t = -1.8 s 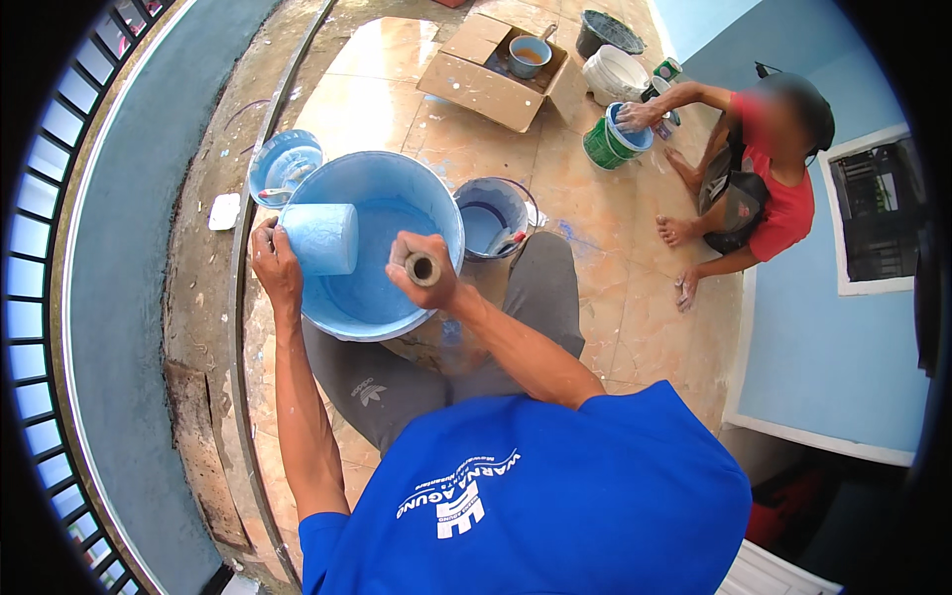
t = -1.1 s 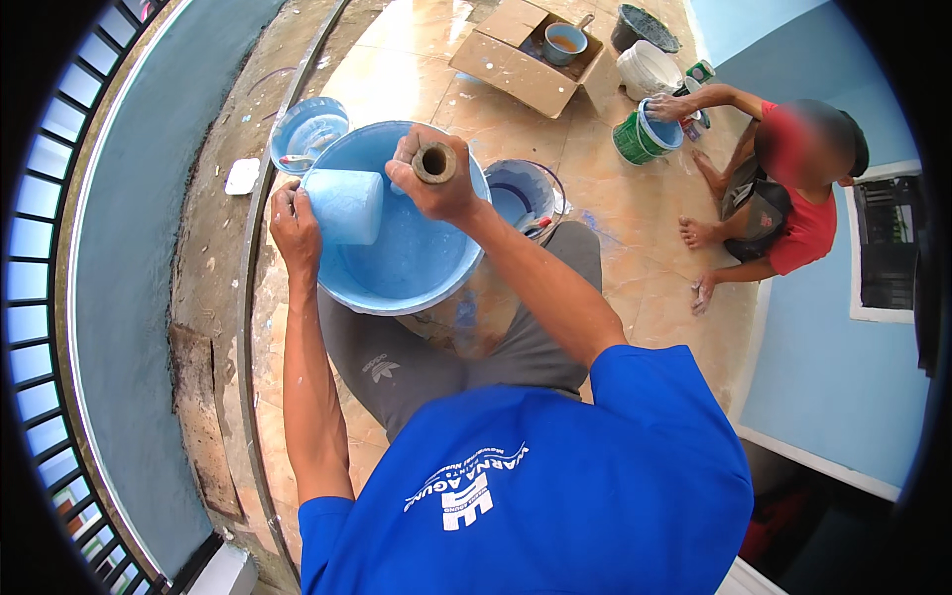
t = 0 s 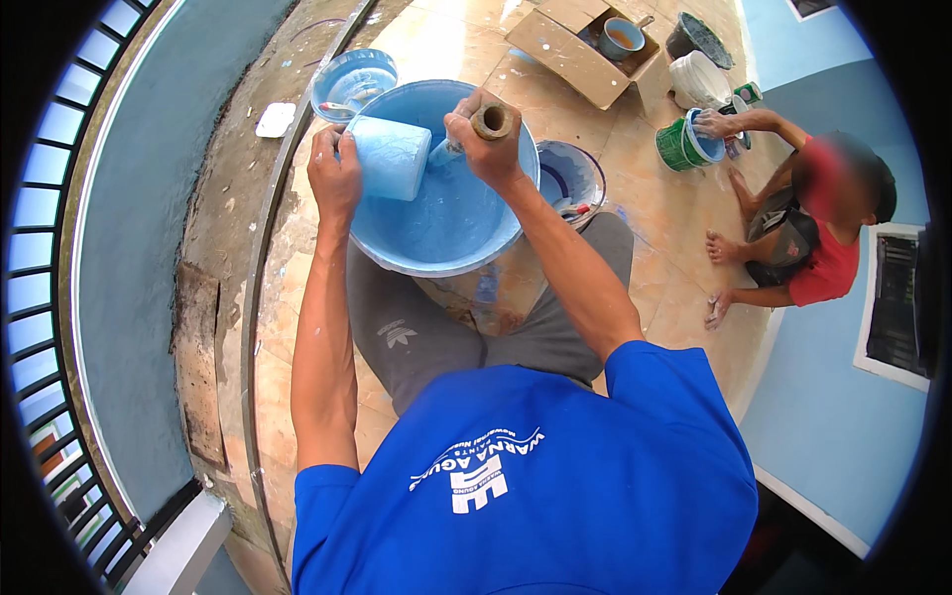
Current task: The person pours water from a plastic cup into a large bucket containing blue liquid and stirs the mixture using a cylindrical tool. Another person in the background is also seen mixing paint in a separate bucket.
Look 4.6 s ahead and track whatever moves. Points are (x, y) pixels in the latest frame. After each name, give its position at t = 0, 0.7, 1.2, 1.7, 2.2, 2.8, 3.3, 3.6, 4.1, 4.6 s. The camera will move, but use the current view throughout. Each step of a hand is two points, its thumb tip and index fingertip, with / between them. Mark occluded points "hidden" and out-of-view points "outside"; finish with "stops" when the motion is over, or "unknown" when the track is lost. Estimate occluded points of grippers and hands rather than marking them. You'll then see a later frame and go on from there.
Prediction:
paint-coated bamboo stirring stick: (460, 140) (498, 192) (459, 181) (496, 177) (454, 185) (509, 177) (453, 192) (492, 217) (467, 140) (501, 201)
left hand: (344, 134)/(345, 130) (350, 134)/(350, 131) (347, 135)/(348, 133) (335, 135)/(344, 130) (321, 137)/(332, 131) stops
right hand: (449, 124)/(461, 133) (494, 171)/(515, 184) (448, 175)/(464, 182) (501, 145)/(520, 156) (450, 171)/(464, 181) (542, 137)/(551, 143) (450, 167)/(462, 178) (492, 195)/(508, 199) (462, 116)/(474, 124) (501, 190)/(516, 196)

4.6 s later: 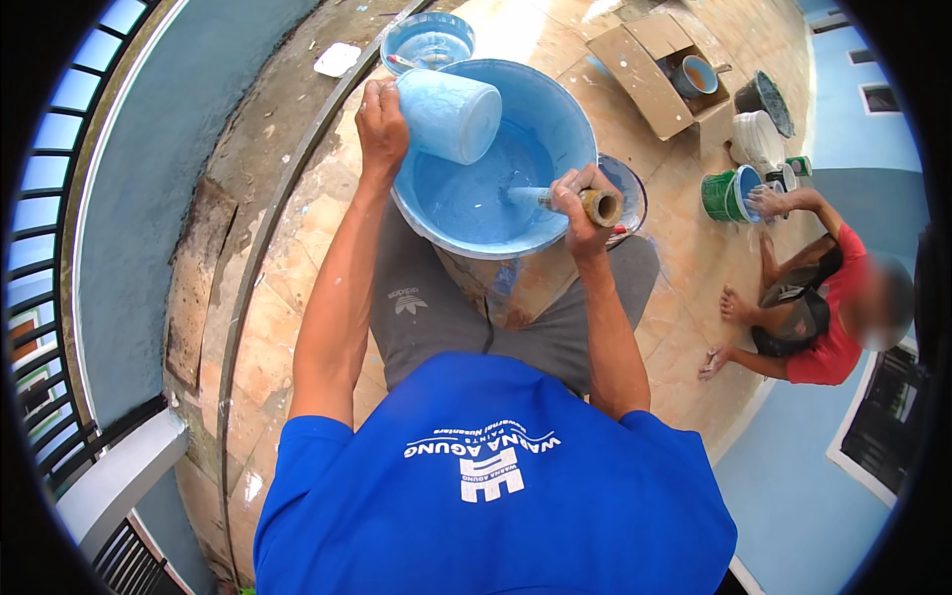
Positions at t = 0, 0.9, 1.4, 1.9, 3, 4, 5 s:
paint-coated bamboo stirring stick: (553, 199) (536, 142) (543, 227) (556, 141) (546, 160) (547, 204) (549, 211)
right hand: (556, 189)/(569, 199) (554, 122)/(562, 135) (552, 209)/(565, 220) (583, 120)/(594, 130) (567, 139)/(583, 148) (558, 190)/(574, 201) (565, 192)/(579, 204)

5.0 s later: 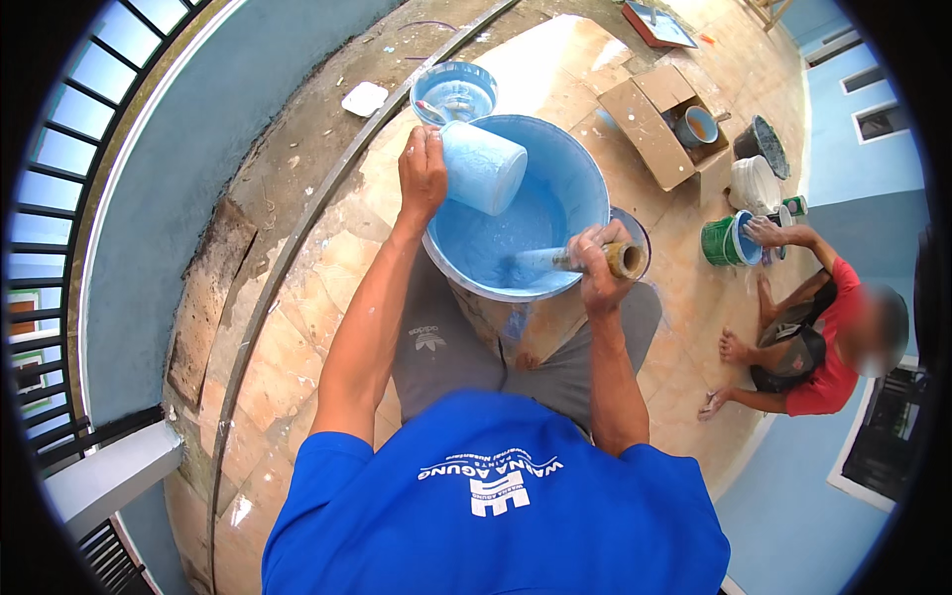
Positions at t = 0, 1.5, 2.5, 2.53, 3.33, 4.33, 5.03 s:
paint-coated bamboo stirring stick: (567, 259) (554, 201) (566, 201) (566, 201) (536, 270) (528, 271) (553, 195)
right hand: (581, 242)/(594, 253) (572, 179)/(582, 191) (605, 181)/(609, 191) (601, 177)/(604, 187) (547, 252)/(560, 259) (538, 273)/(553, 278) (564, 177)/(572, 186)

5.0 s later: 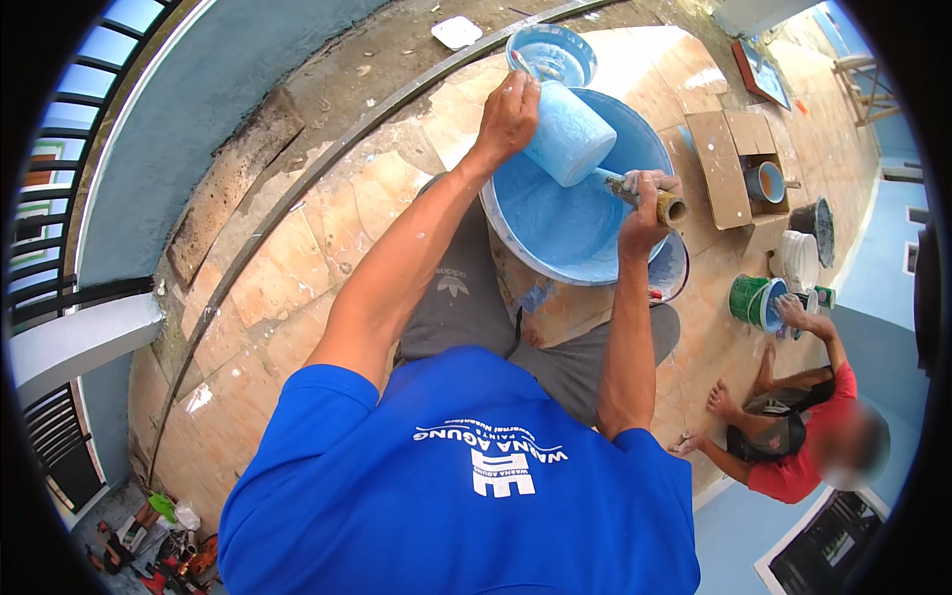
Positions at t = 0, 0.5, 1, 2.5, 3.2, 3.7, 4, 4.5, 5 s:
paint-coated bamboo stirring stick: (626, 189) (580, 250) (623, 204) (614, 197) (629, 230) (617, 213) (595, 266) (622, 198) (601, 256)
right hand: (642, 176)/(647, 187) (593, 252)/(604, 263) (652, 195)/(658, 208) (627, 185)/(632, 201) (656, 229)/(667, 241) (617, 204)/(626, 221) (588, 264)/(599, 276) (624, 192)/(632, 210) (605, 253)/(617, 269)

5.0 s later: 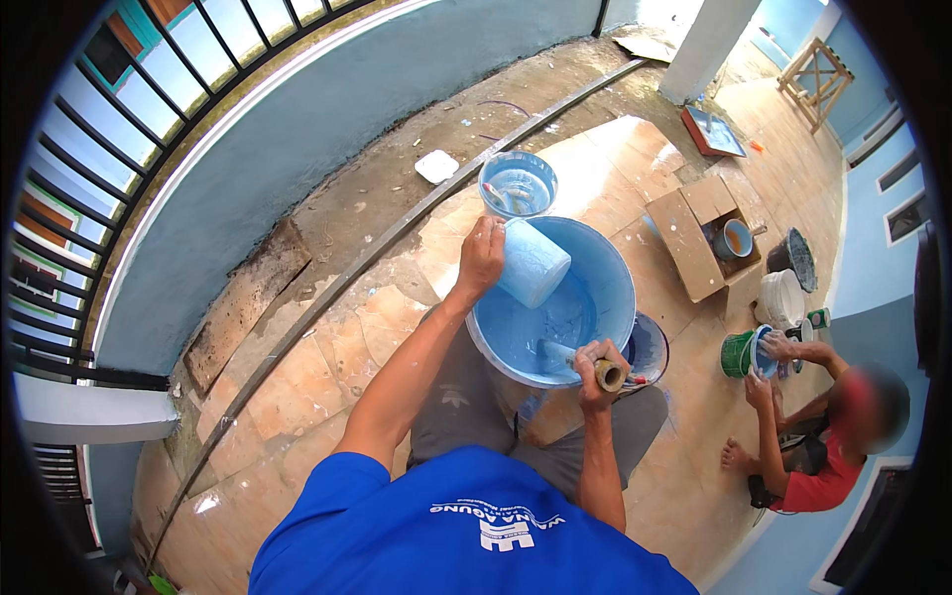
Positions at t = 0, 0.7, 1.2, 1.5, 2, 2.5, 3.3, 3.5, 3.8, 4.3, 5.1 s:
paint-coated bamboo stirring stick: (574, 360) (585, 298) (567, 361) (577, 360) (583, 306) (587, 362) (572, 332) (581, 369) (594, 341) (576, 304) (604, 315)
right hand: (578, 356)/(590, 368) (594, 288)/(600, 299) (572, 361)/(583, 370) (596, 347)/(606, 356) (590, 292)/(597, 305) (613, 344)/(622, 351) (587, 325)/(593, 335) (601, 357)/(609, 367) (633, 329)/(645, 340) (589, 286)/(590, 294) (632, 304)/(641, 313)

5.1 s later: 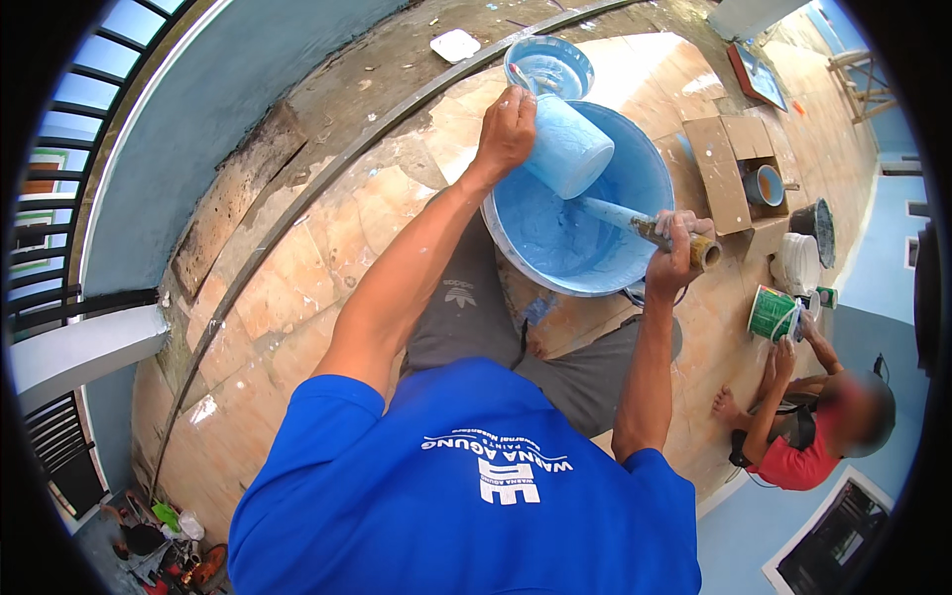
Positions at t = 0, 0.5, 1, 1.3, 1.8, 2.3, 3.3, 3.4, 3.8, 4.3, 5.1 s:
paint-coated bamboo stirring stick: (641, 223) (599, 241) (655, 262) (702, 249) (698, 224) (623, 211) (619, 210) (623, 229) (605, 273) (623, 207) (620, 236)
right hand: (674, 218)/(683, 231) (614, 233)/(622, 249) (717, 263)/(723, 275) (809, 274)/(801, 290) (808, 240)/(793, 234) (643, 204)/(646, 220) (633, 197)/(639, 214) (640, 222)/(644, 239) (622, 258)/(630, 278) (606, 188)/(619, 204) (626, 217)/(636, 239)

